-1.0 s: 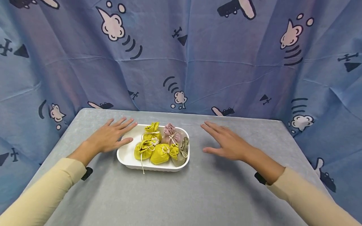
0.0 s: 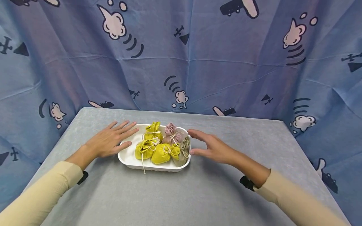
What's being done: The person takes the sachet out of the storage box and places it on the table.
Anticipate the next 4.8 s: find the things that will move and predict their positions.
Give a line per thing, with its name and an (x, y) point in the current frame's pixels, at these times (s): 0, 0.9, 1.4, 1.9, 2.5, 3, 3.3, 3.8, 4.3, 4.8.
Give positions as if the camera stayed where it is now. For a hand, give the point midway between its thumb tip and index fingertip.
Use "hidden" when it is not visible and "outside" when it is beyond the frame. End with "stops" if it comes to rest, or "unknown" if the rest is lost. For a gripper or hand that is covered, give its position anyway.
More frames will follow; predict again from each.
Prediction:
gray-brown drawstring sachet: (183, 153) (183, 153) (181, 153) (182, 152) (186, 143) (203, 134) (210, 132) (217, 135) (220, 138) (218, 138)
right hand: (194, 141) (185, 142) (184, 143) (184, 140) (191, 131) (207, 123) (215, 121) (224, 124) (226, 126) (227, 124)

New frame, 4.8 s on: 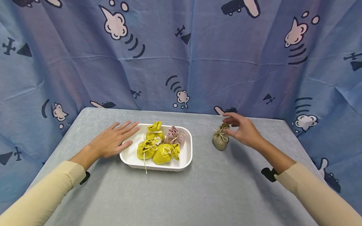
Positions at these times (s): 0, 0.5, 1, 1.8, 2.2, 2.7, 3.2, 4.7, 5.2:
yellow drawstring sachet: (165, 153) (165, 153) (165, 153) (165, 153) (165, 153) (162, 155) (160, 156) (173, 149) (183, 135)
right hand: (228, 124) (219, 126) (206, 134) (186, 149) (180, 149) (173, 149) (166, 153) (177, 142) (188, 127)

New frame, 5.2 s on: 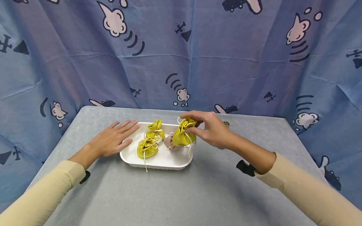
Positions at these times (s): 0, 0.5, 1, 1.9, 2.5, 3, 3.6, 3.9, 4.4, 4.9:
yellow drawstring sachet: (184, 134) (198, 122) (204, 122) (204, 126) stops
right hand: (189, 126) (203, 113) (209, 114) (210, 119) (205, 119) (189, 132) (182, 140) (181, 141) (181, 141) (180, 137)

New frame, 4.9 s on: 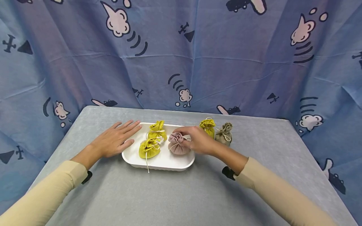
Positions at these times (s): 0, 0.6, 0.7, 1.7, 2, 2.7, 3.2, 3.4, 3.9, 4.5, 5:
pink drawstring sachet: (179, 144) (182, 138) (183, 137) (205, 135) (209, 140) (209, 146) (208, 150) (203, 152) stops
right hand: (182, 138) (188, 131) (188, 130) (208, 124) (212, 128) (212, 135) (210, 137) (208, 135) (192, 134) (171, 138) (159, 143)

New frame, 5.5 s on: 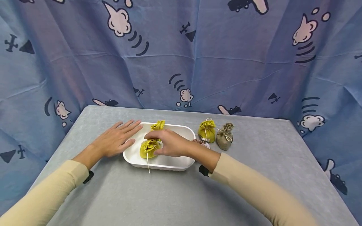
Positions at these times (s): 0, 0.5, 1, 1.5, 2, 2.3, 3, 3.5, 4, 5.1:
yellow drawstring sachet: (149, 149) (149, 150) (149, 151) (157, 152) (164, 143) (174, 138) (202, 135) (219, 135) (228, 145) (224, 154)
right hand: (156, 145) (154, 145) (154, 146) (159, 145) (168, 135) (178, 130) (207, 124) (226, 125) (234, 135) (229, 136)

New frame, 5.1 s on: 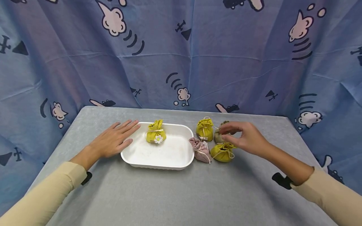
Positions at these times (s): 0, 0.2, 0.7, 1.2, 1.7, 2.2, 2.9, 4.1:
right hand: (226, 134) (217, 129) (196, 123) (179, 123) (168, 125) (163, 126) (157, 125) (155, 123)

